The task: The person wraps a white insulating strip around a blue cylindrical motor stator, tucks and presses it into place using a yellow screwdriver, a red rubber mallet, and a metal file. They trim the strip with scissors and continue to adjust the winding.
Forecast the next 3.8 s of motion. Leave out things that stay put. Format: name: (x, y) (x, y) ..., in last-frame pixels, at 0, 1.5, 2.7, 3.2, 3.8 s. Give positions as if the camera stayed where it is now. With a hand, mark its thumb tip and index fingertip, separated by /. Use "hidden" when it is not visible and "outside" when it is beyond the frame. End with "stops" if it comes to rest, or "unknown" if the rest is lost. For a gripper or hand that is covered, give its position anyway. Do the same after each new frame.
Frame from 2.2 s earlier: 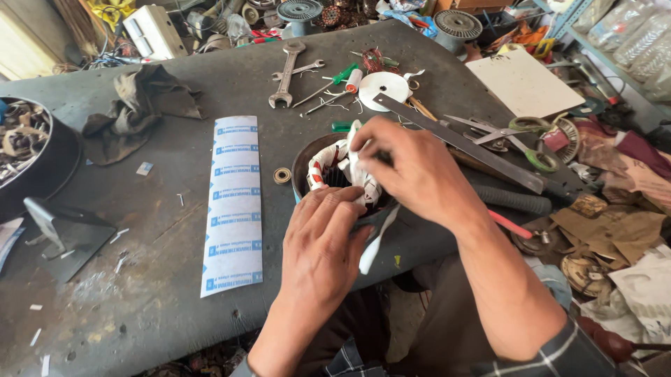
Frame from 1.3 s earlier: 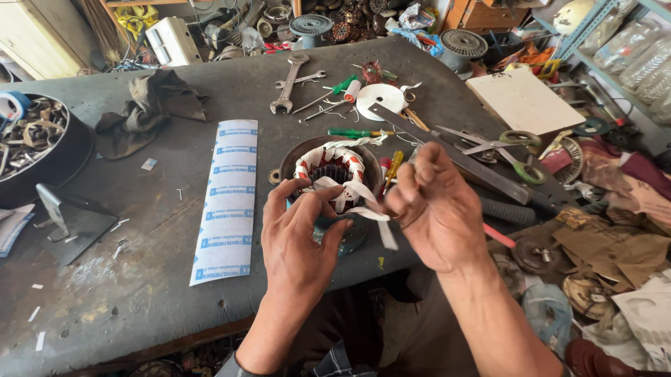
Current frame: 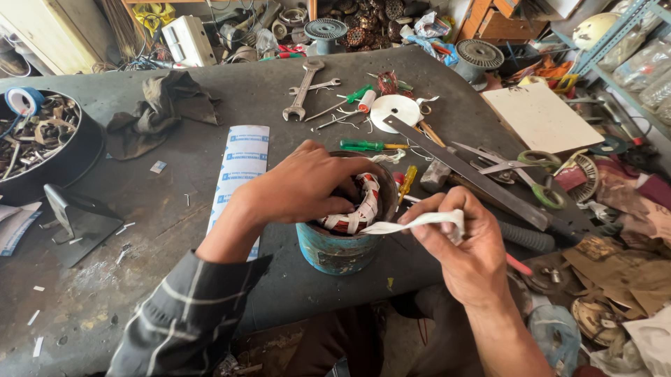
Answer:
white insulating cloth strip: (419, 221) (403, 206) (414, 240) (451, 254) (477, 254)
left hand: (348, 207)/(380, 166) (342, 171)/(362, 148) (340, 169)/(355, 143) (338, 165)/(351, 141) (349, 192)/(356, 170)
right hand: (422, 228)/(444, 230) (420, 173)/(426, 163) (475, 293)/(460, 291) (507, 302)/(472, 285) (518, 279)/(512, 269)

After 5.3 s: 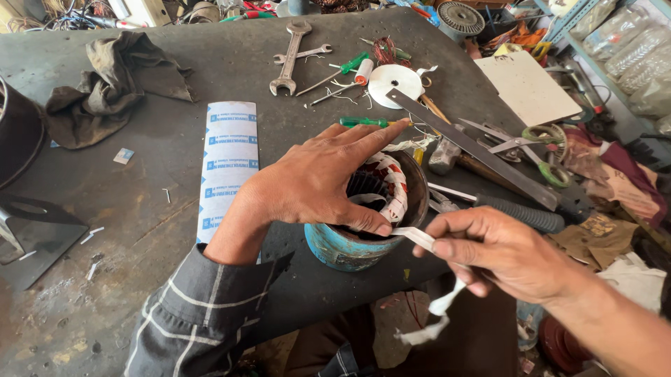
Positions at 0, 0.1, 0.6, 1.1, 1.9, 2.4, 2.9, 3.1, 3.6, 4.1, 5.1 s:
white insulating cloth strip: (432, 246) (435, 240) (439, 232) (439, 227) (406, 236) (405, 244) (390, 191) (397, 188) (397, 183) (413, 170) (411, 171)
left hand: (388, 243)/(401, 119) (386, 242)/(401, 117) (387, 237)/(400, 116) (386, 226)/(403, 105) (362, 163)/(366, 153) (318, 98)/(323, 100) (360, 174)/(369, 126) (378, 210)/(396, 117) (391, 190)/(404, 142) (400, 186)/(438, 73) (392, 200)/(435, 134)
right hand: (440, 246)/(426, 257) (443, 238)/(434, 256) (452, 226)/(456, 244) (457, 225)/(453, 238) (402, 185)/(387, 176) (370, 183)/(377, 180) (391, 170)/(381, 153) (403, 162)/(403, 150) (397, 166)/(390, 145) (464, 146)/(463, 121) (412, 215)/(422, 197)

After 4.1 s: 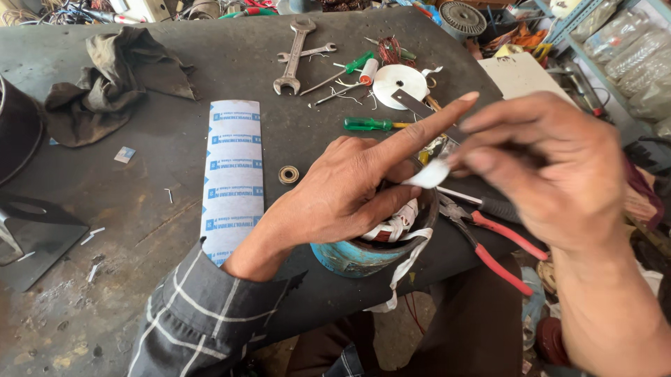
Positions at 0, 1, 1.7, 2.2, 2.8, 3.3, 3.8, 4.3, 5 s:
white insulating cloth strip: (421, 183) (417, 182) (404, 184) (404, 185) (401, 183) (391, 191) (385, 194) stops
left hand: (407, 198)/(450, 87) (398, 211)/(444, 146) (394, 202)/(437, 141) (387, 203)/(433, 147) (387, 204)/(430, 153) (387, 186)/(422, 130) (397, 169)/(408, 117) (391, 168)/(415, 116) (397, 161)/(414, 103)
right hand: (474, 160)/(473, 135) (418, 227)/(428, 209) (422, 230)/(428, 211) (420, 229)/(423, 213) (418, 219)/(421, 210) (423, 230)/(428, 215) (423, 196)/(420, 177) (405, 224)/(404, 202) (416, 222)/(412, 211)

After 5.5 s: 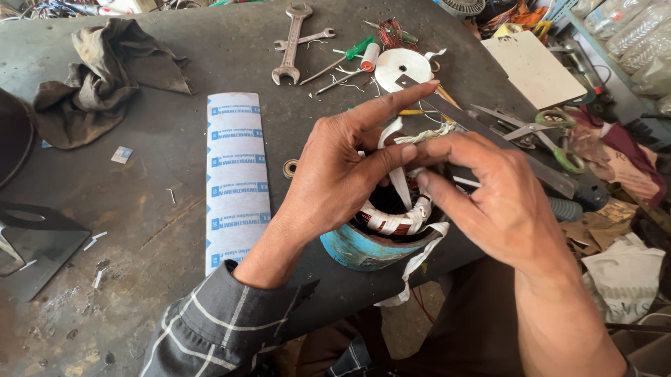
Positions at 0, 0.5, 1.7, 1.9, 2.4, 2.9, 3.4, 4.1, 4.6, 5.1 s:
white insulating cloth strip: (401, 186) (433, 241) (474, 248) (496, 246) (500, 275) (446, 277) (441, 266) (443, 265) (443, 274) (446, 269)
red-headed mallet with black grip: (472, 184) (472, 184) (472, 184) (472, 184) (472, 184) (484, 191) (517, 173) (516, 205) (517, 152) (492, 169)
left hand: (410, 154)/(426, 79) (415, 144)/(435, 100) (470, 198)/(488, 179) (476, 253)/(483, 199) (459, 273)/(485, 245) (437, 297)/(476, 273) (443, 287)/(472, 270) (452, 299)/(471, 279) (449, 302)/(471, 284) (441, 304)/(472, 286)
right hand: (426, 178)/(421, 155) (441, 254)/(439, 244) (501, 252)/(489, 272) (501, 232)/(486, 260) (511, 258)/(481, 267) (501, 200)/(487, 178) (537, 205)/(520, 165) (570, 248)/(545, 200) (579, 199)/(530, 161) (562, 202)/(514, 159)

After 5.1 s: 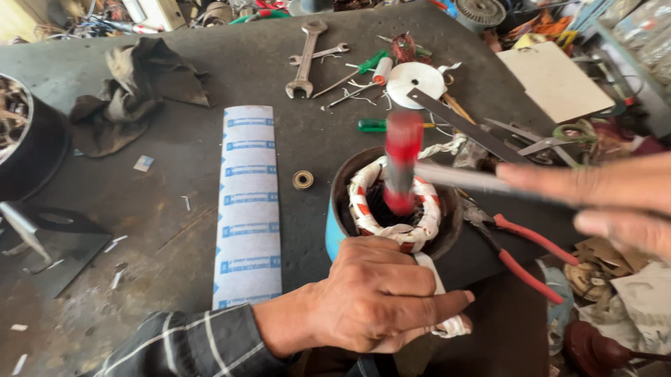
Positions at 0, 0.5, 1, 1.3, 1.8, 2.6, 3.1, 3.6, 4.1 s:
white insulating cloth strip: (436, 288) (457, 324) (456, 330) (450, 302) (434, 266) (419, 275) (443, 241) (432, 251) (422, 249)
red-headed mallet with black grip: (493, 185) (504, 178) (570, 221) (570, 221) (570, 221) (511, 207) (504, 202) (522, 188) (521, 282)
left hand: (431, 324)/(461, 307) (451, 314)/(458, 297) (449, 322)/(457, 304) (458, 300)/(459, 268) (432, 257)/(438, 246) (434, 270)/(433, 268) (443, 225)/(451, 249) (427, 230)/(433, 240) (421, 234)/(426, 248)
right hand: (569, 220)/(517, 175) (540, 219)/(522, 181) (420, 258)/(401, 235) (402, 223)/(394, 207) (418, 213)/(412, 200) (522, 206)/(518, 182) (520, 205)/(508, 174) (535, 214)/(522, 182) (547, 309)/(527, 255)

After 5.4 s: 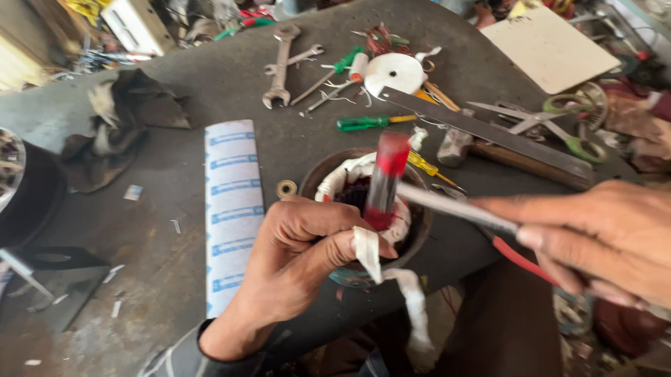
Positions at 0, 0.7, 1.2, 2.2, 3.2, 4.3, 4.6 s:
white insulating cloth strip: (372, 260) (370, 261) (370, 271) (368, 261) (375, 270) (384, 272) (374, 263)
red-headed mallet with black grip: (477, 215) (486, 213) (480, 147) (451, 149) (422, 168) (468, 226) (490, 249)
right hand: (538, 237)/(500, 212) (537, 248)/(493, 203) (503, 178)/(459, 154) (538, 177)/(482, 163) (534, 173)/(465, 166) (544, 255)/(494, 219) (539, 285)/(499, 247)

